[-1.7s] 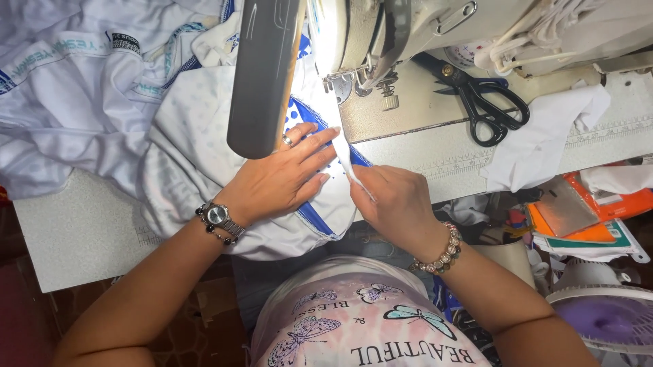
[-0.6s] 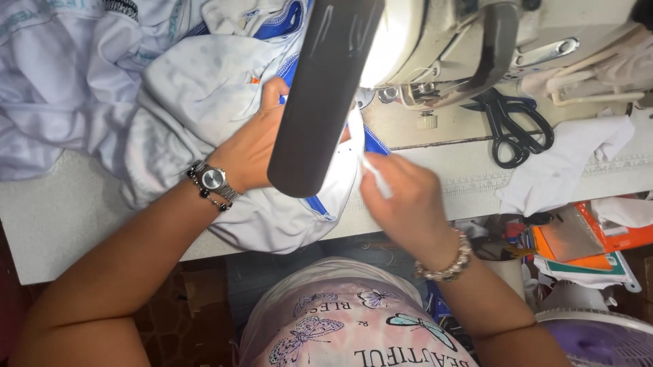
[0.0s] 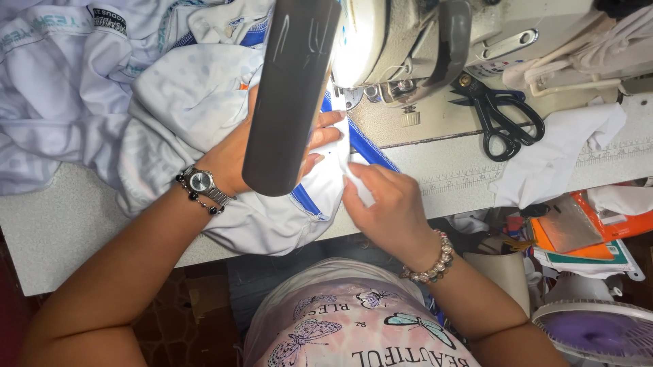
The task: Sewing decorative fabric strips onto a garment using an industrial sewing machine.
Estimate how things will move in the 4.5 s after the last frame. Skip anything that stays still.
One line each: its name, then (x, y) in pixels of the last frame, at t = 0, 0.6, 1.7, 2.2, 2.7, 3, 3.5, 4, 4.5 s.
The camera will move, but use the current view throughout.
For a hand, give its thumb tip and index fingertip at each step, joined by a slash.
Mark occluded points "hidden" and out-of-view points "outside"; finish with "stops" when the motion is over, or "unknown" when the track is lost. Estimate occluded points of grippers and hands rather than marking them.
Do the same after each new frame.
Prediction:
white jersey with blue collar and orange print: (209, 138) (210, 139) (212, 121) (202, 115) (239, 145) (241, 154) (234, 143) (234, 142) (224, 111)
narrow white fabric strip: (347, 158) (354, 174) (366, 150) (379, 153) (364, 151) (368, 145) (345, 169) (352, 171) (367, 133)
left hand: (308, 139)/(336, 124) (314, 154)/(340, 144) (301, 113)/(295, 131) (309, 180)/(306, 169) (341, 261)/(331, 232) (338, 198)/(338, 169) (336, 196)/(334, 156) (334, 202)/(341, 160) (310, 148)/(344, 130)
right hand: (349, 178)/(349, 168) (339, 188)/(353, 163) (357, 137)/(352, 117) (370, 164)/(368, 148) (353, 222)/(335, 215) (385, 176)/(385, 169) (344, 193)/(346, 190) (348, 195)/(357, 200) (373, 152)/(369, 146)

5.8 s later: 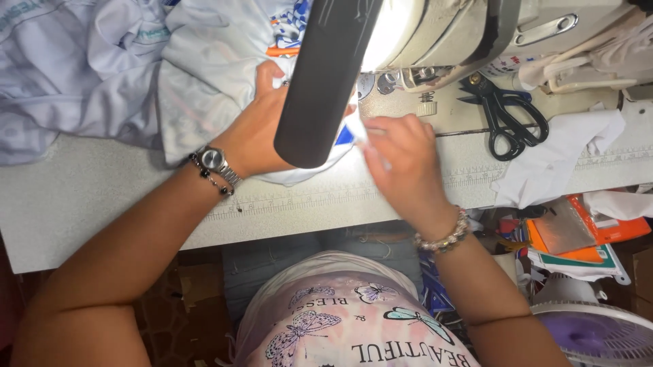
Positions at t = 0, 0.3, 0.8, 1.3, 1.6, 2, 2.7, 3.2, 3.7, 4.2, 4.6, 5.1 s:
white jersey with blue collar and orange print: (230, 82) (232, 89) (227, 84) (222, 79) (219, 81) (219, 83) (220, 86) (222, 76) (221, 76) (221, 72) (222, 73) (223, 59)
narrow white fabric strip: (357, 131) (380, 104) (380, 103) (390, 121) (362, 139) (366, 146) (368, 148) (399, 113) (356, 141) (398, 114) (356, 145) (358, 143)
left hand: (324, 132)/(348, 119) (360, 155)/(347, 127) (333, 149)/(350, 129) (332, 143)/(360, 131) (334, 149)/(353, 143) (332, 149)/(350, 142) (332, 147)/(348, 140) (345, 118)/(335, 90) (331, 123)/(343, 105) (344, 107)/(328, 106) (333, 136)/(349, 116) (311, 113)/(294, 134)
right hand: (365, 143)/(369, 139) (401, 112)/(414, 133) (399, 106)/(407, 97) (387, 138)/(391, 136) (362, 162)/(367, 164) (369, 169)/(369, 174) (370, 176)/(372, 181) (404, 128)/(402, 150) (356, 170)/(357, 179) (407, 109)/(394, 126) (357, 175)/(361, 191) (358, 156)/(364, 183)

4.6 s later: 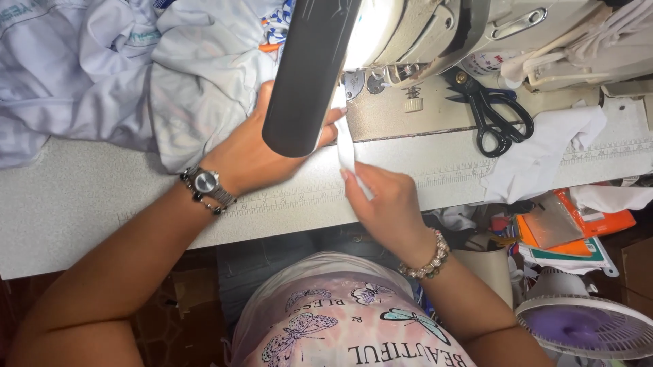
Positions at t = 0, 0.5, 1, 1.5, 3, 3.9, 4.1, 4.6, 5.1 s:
white jersey with blue collar and orange print: (212, 76) (210, 63) (210, 79) (209, 95) stops
narrow white fabric strip: (345, 145) (347, 143) (351, 194) (356, 154) (338, 148) (334, 144) (333, 143) (328, 141) (327, 143)
large black tailor's scissors: (488, 108) (488, 108) (488, 108) (483, 97) (478, 118) stops
left hand: (322, 137)/(338, 116) (301, 115)/(283, 135) unknown
right hand: (347, 175)/(351, 190) (347, 156)/(354, 182) (383, 265)/(362, 262) (500, 132)/(507, 106) (345, 184)/(348, 185) (340, 185)/(345, 189) (338, 183)/(345, 187) (334, 181)/(340, 187) (332, 183)/(339, 189)

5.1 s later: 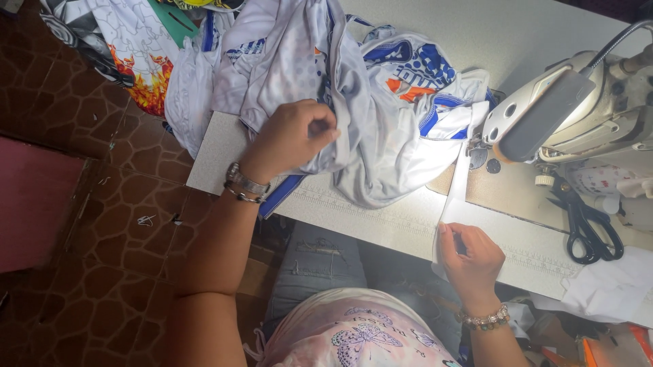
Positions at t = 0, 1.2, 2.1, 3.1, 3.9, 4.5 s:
narrow white fabric strip: (454, 194) (455, 200) (461, 191) (455, 206) (433, 196) (443, 198)
large black tailor's scissors: (582, 222) (582, 222) (582, 222) (582, 222) (576, 214) (558, 230)
white jersey with blue trim: (296, 82) (137, 121) (322, 163) (326, 78) hidden hidden
left hand: (337, 132)/(331, 132) (316, 260)/(335, 234) (278, 149)/(280, 117) (335, 42)/(326, 22) unknown
right hand: (444, 226)/(445, 234) (451, 222)/(450, 228) (430, 246)/(425, 234) (448, 235)/(466, 219) (577, 249)/(587, 239) (561, 253)/(570, 250)

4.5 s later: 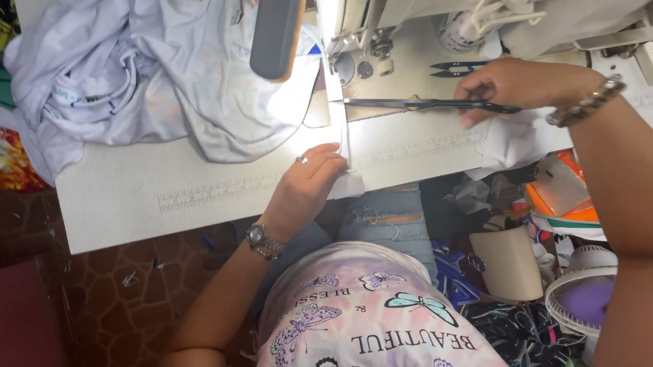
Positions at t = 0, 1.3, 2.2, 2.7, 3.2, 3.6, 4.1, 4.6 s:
narrow white fabric strip: (340, 127) (332, 84) stops
large black tailor's scissors: (449, 104) (435, 109) (435, 109) (453, 138) (466, 197) (481, 115) (471, 83) (471, 83)
wide white fabric strip: (515, 141) (606, 112) outside (339, 204) (353, 203) (367, 198) (385, 192) (360, 183)
left hand: (341, 166)/(342, 168) (471, 181)/(481, 165) outside (342, 207)/(353, 172) (358, 215)/(367, 162) (362, 249)/(392, 198) (375, 191)/(364, 148) (352, 185)/(321, 145)
right hand: (461, 125)/(472, 117) outside (480, 192)/(474, 190) (469, 173)/(469, 164) (501, 228)/(491, 219) (489, 153)/(500, 136) (396, 190)/(382, 176) (370, 175)/(368, 177)

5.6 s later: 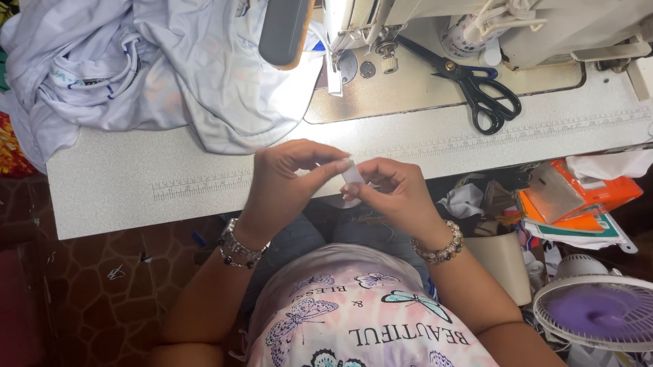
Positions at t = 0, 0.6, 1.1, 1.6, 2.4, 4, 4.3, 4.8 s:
white jersey with blue collar and orange print: (235, 87) (235, 87) (235, 87) (217, 25) (222, 32) stops
wide white fabric strip: (351, 180) (341, 137) (333, 122) (331, 129) (318, 107) stops
white jersey with teal lettering and blue trim: (77, 71) (77, 71) (77, 71) (77, 71) (77, 71) (226, 127) (220, 126) (150, 130)
left hand: (347, 166)/(348, 156) (329, 91)/(328, 87) (326, 81)/(320, 63) (307, 113)/(309, 113) (204, 101)/(178, 48) outside (158, 175)/(152, 164) (182, 148)/(176, 135)
right hand: (346, 189)/(345, 181) (346, 146)/(356, 137) (324, 126)/(335, 99) (321, 122)/(334, 94) (380, 119)/(385, 93) (296, 155)/(305, 113) (304, 145)/(308, 113) (262, 279)/(246, 266)

